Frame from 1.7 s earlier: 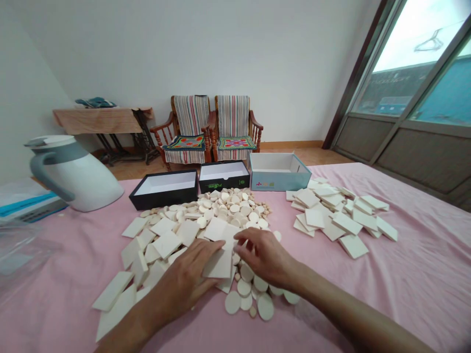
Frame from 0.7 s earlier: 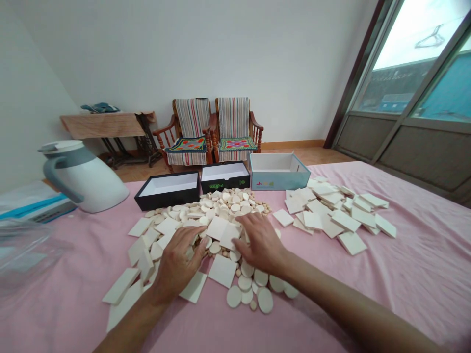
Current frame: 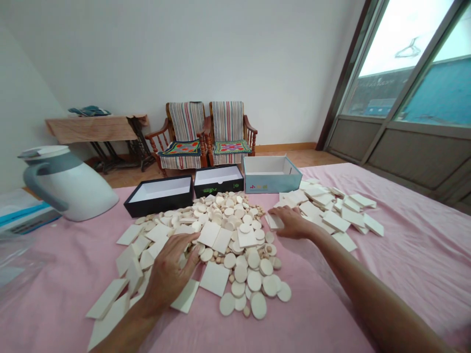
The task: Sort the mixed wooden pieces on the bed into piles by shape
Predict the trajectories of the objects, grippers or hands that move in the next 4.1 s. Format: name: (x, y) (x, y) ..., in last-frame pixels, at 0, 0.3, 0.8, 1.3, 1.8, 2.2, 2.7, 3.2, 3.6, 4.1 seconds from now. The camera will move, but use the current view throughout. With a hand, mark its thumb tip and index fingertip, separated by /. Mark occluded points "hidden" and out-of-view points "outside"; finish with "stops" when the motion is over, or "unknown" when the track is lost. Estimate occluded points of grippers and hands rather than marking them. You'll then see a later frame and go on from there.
small square wooden tile: (274, 221) (292, 201) hidden hidden hidden hidden hidden hidden hidden hidden
small square wooden tile: (247, 238) (247, 238) (247, 238) (274, 206) (279, 209) (290, 205) hidden hidden hidden hidden
square wooden tile: (209, 233) (209, 233) (209, 233) (209, 233) (209, 233) (209, 233) (209, 233) (221, 223) (303, 196) hidden
right hand: (279, 230)/(270, 214) (292, 207)/(294, 194) (252, 247)/(247, 225) (276, 213)/(276, 203) (283, 222)/(274, 213) (296, 209)/(289, 200) (227, 242)/(223, 228) (224, 233)/(224, 216) (298, 196)/(303, 186) (218, 254)/(220, 240)

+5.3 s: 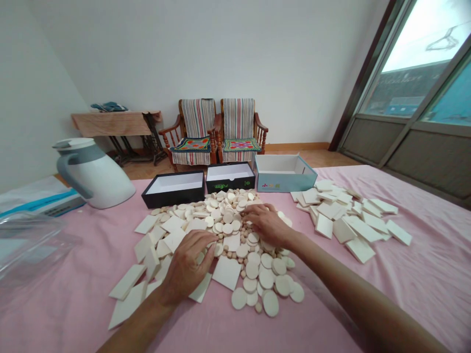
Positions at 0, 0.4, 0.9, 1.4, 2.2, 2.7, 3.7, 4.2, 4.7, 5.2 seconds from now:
small square wooden tile: hidden hidden hidden (274, 223) (332, 208) (332, 208) (332, 208) (332, 208) hidden hidden
small square wooden tile: (232, 242) (232, 242) (236, 242) (235, 246) (232, 253) (233, 252) (251, 232) (253, 235) (338, 195) hidden
left hand: (214, 246)/(219, 240) (223, 253)/(230, 249) (231, 246)/(232, 252) unknown
right hand: (253, 225)/(243, 225) (282, 241)/(274, 237) (270, 227)/(270, 229) (280, 213)/(273, 209) (256, 243)/(260, 236) (257, 239)/(256, 232) (260, 224)/(250, 214) (271, 237)/(268, 232) (333, 200)/(333, 196) (289, 296)/(271, 256)

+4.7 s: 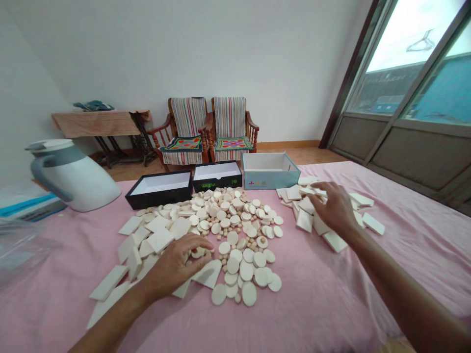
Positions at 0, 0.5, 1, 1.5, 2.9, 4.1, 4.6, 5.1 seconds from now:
large square wooden tile: (208, 274) (205, 274) (203, 275) (199, 276) (272, 205) hidden hidden hidden
bunch of square wooden tiles: hidden (138, 260) (138, 260) (138, 260) (138, 260) (143, 260) (141, 267) (176, 243)
left hand: (213, 258)/(216, 251) (232, 305)/(248, 279) (226, 237)/(233, 230) (184, 261)/(192, 248) (219, 264)/(221, 243) (170, 237)/(165, 219) (139, 277)/(142, 231) (177, 245)/(171, 209)
right hand: (310, 196)/(311, 192) (267, 287)/(251, 251) (248, 243)/(239, 231) (230, 273)/(225, 271) (276, 209)/(279, 201) (301, 197)/(298, 202) (279, 213)/(279, 215) (277, 215)/(277, 219)

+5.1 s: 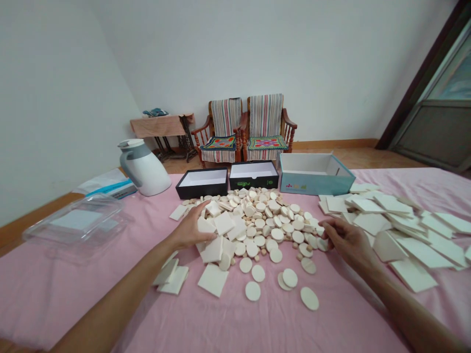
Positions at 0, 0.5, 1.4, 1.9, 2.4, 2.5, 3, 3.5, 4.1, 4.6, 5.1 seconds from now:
bunch of square wooden tiles: (215, 233) (245, 240) (213, 253) (236, 247) (260, 229) (257, 233) (250, 234) stops
square wooden tile: (178, 212) (178, 212) (178, 212) (178, 212) (178, 212) (178, 212) (188, 210) (220, 207) hidden hidden hidden
left hand: (215, 235)/(210, 201) (260, 223)/(255, 190) (187, 278)/(202, 242) (224, 254)/(228, 224) (257, 241)/(256, 202) (253, 238)/(250, 201) (195, 207)/(191, 207) (225, 209)/(227, 201) (217, 198)/(214, 194) (233, 205)/(237, 200) (236, 212)/(238, 206)
right hand: (322, 224)/(320, 227) (323, 227)/(320, 231) (249, 275)/(235, 268) (248, 274)/(239, 248) (267, 241)/(274, 214) (273, 237)/(278, 211) (277, 236)/(274, 218) (280, 236)/(275, 221) (281, 236)/(276, 224) stops

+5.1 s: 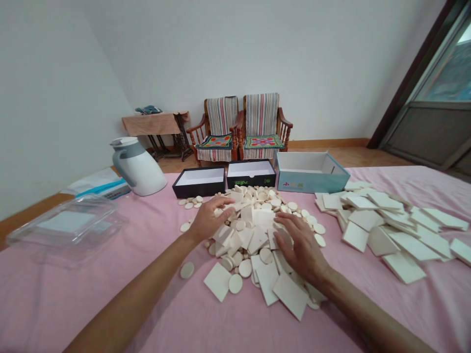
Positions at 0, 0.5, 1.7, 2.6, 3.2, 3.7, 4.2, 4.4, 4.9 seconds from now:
square wooden tile: hidden (282, 235) (282, 235) (283, 231) (360, 200) hidden hidden hidden hidden
large square wooden tile: (290, 295) (297, 296) (297, 261) (313, 266) (322, 268) (325, 266) (350, 257) (350, 257) (386, 202)
left hand: (235, 211)/(237, 205) (229, 290)/(241, 268) (237, 248)/(245, 240) (234, 246)/(242, 238) stops
right hand: (278, 235)/(274, 224) (292, 294)/(281, 279) (303, 271)/(296, 256) (285, 246)/(279, 224) (353, 203)/(361, 196) (329, 274)/(316, 250) (354, 243)/(348, 235) (352, 265)/(338, 254) (381, 208)/(385, 197)

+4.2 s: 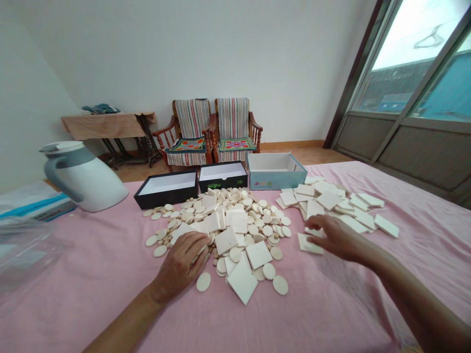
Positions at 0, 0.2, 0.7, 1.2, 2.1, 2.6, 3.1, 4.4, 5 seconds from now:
large square wooden tile: (310, 243) (309, 243) (332, 193) hidden hidden hidden hidden hidden hidden
square wooden tile: (283, 202) (283, 202) (283, 202) (282, 202) (309, 180) hidden hidden hidden hidden
square wooden tile: (237, 222) (237, 222) (237, 222) (237, 222) (237, 222) (237, 222) (237, 222) (235, 218) (309, 187)
left hand: (205, 250)/(213, 241) (206, 251)/(214, 242) (206, 251)/(213, 242) (204, 250)/(212, 242) (204, 249)/(212, 240) (202, 249)/(210, 241) (205, 250)/(211, 245) (195, 244)/(202, 240) (194, 244)/(202, 239)
right hand: (312, 231)/(308, 225) (312, 251)/(302, 243) (330, 199)/(332, 189) (287, 207)/(276, 200) (312, 186)/(310, 178) (230, 250)/(221, 231) (214, 288)/(208, 256) (244, 225)/(233, 212) (304, 195)/(308, 186)

